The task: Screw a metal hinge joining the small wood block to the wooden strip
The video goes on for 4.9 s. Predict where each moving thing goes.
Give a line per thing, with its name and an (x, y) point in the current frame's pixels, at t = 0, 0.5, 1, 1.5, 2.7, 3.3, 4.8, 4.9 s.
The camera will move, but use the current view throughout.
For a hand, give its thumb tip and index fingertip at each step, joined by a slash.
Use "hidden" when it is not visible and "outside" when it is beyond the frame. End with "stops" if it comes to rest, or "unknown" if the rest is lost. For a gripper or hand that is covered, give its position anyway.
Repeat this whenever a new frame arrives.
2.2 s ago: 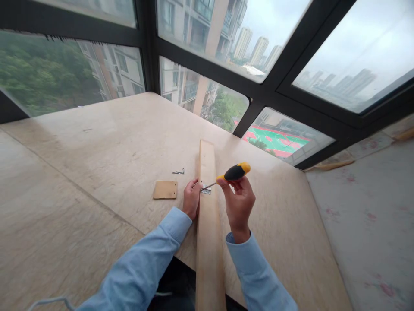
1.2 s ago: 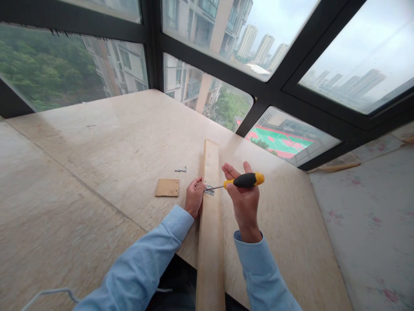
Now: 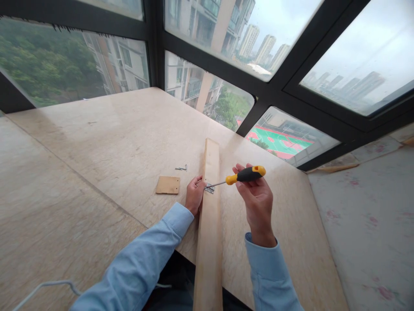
yellow and black screwdriver: (241, 177) (243, 179) (243, 178) (246, 183) (247, 185) (260, 186) (227, 180) (227, 180)
right hand: (237, 180)/(245, 166) (236, 180)/(250, 165) (238, 178)/(250, 168) (239, 178)/(256, 170) (242, 183)/(257, 171) (261, 185)/(280, 174) (205, 188)/(209, 193) (205, 187)/(208, 191)

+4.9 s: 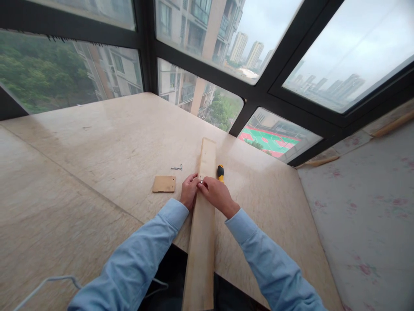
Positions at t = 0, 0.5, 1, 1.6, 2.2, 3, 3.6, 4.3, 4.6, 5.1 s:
small metal screw: hidden hidden hidden hidden hidden hidden (201, 177) (172, 175) (169, 173) (169, 173)
right hand: (199, 184)/(202, 188) (202, 184)/(200, 186) (200, 185)/(202, 183) (202, 186)/(201, 188) (199, 184)/(201, 186) (199, 184)/(201, 186) (207, 177)/(203, 178) (176, 172)/(171, 174) (190, 171)/(186, 171) (208, 190)/(207, 191)

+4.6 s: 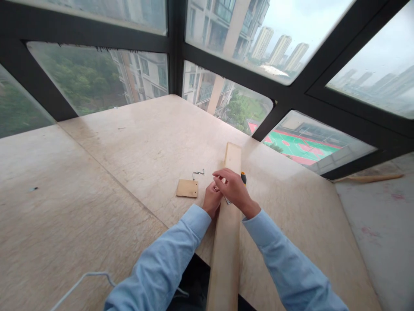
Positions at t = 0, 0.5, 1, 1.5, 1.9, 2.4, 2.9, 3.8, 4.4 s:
yellow and black screwdriver: (244, 180) (244, 180) (244, 180) (244, 180) (244, 180) (244, 180) (244, 180) (244, 180) (207, 175)
long wooden strip: (228, 225) (234, 229) (232, 237) (229, 240) (208, 236) (153, 190) (159, 175) (162, 174) (153, 182)
small metal hinge: (227, 200) (229, 194) (228, 192) (229, 201) (233, 209) (212, 189) (206, 178) stops
left hand: (230, 186)/(224, 180) (231, 186)/(226, 182) (230, 190)/(226, 183) (228, 193)/(226, 185) (212, 182)/(207, 178) (173, 148)/(173, 151) (169, 151)/(170, 154) (180, 161)/(171, 153) (244, 197)/(251, 192)
right hand: (216, 178)/(211, 177) (232, 199)/(231, 200) (232, 197)/(231, 196) (236, 205)/(234, 206) (236, 212)/(234, 213) (215, 194)/(216, 194) (210, 182)/(207, 180) (229, 193)/(228, 182) (202, 168)/(208, 167)

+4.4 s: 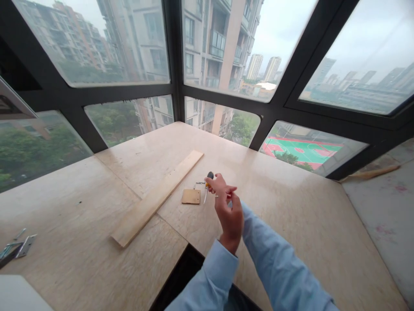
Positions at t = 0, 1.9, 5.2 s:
yellow and black screwdriver: (208, 184) (186, 184) (186, 184)

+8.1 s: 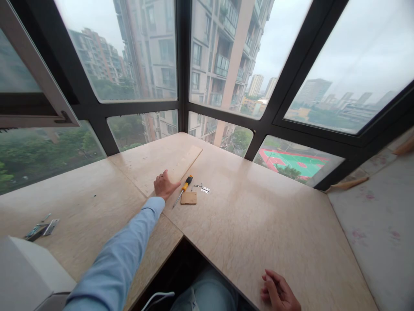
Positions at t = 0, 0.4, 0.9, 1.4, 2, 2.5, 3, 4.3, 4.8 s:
long wooden strip: (169, 181) (208, 182) (268, 241) (280, 261) (340, 309) outside outside (325, 274) (325, 274)
left hand: (179, 182)/(167, 170) (215, 179)/(199, 166) (278, 238)/(256, 217) (285, 266)/(264, 237) (329, 308)/(318, 280) (331, 305)/(328, 287) (327, 302)/(327, 289) (184, 193)/(183, 187) (187, 186)/(186, 179)

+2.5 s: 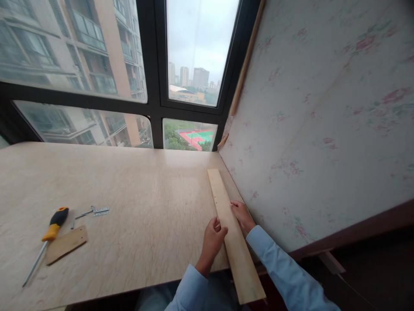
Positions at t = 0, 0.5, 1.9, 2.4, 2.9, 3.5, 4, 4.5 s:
yellow and black screwdriver: (50, 233) (50, 233) (46, 239) (47, 232) hidden hidden (39, 225) (39, 225)
long wooden strip: (232, 229) (231, 228) (223, 210) stops
left hand: (226, 228)/(224, 218) (225, 228)/(224, 219) (51, 248)/(46, 241) (56, 233)/(49, 224) (85, 218)/(93, 213) (81, 220)/(90, 219) (87, 222)/(94, 216) unknown
right hand: (229, 204)/(224, 204) (218, 209)/(224, 204) unknown

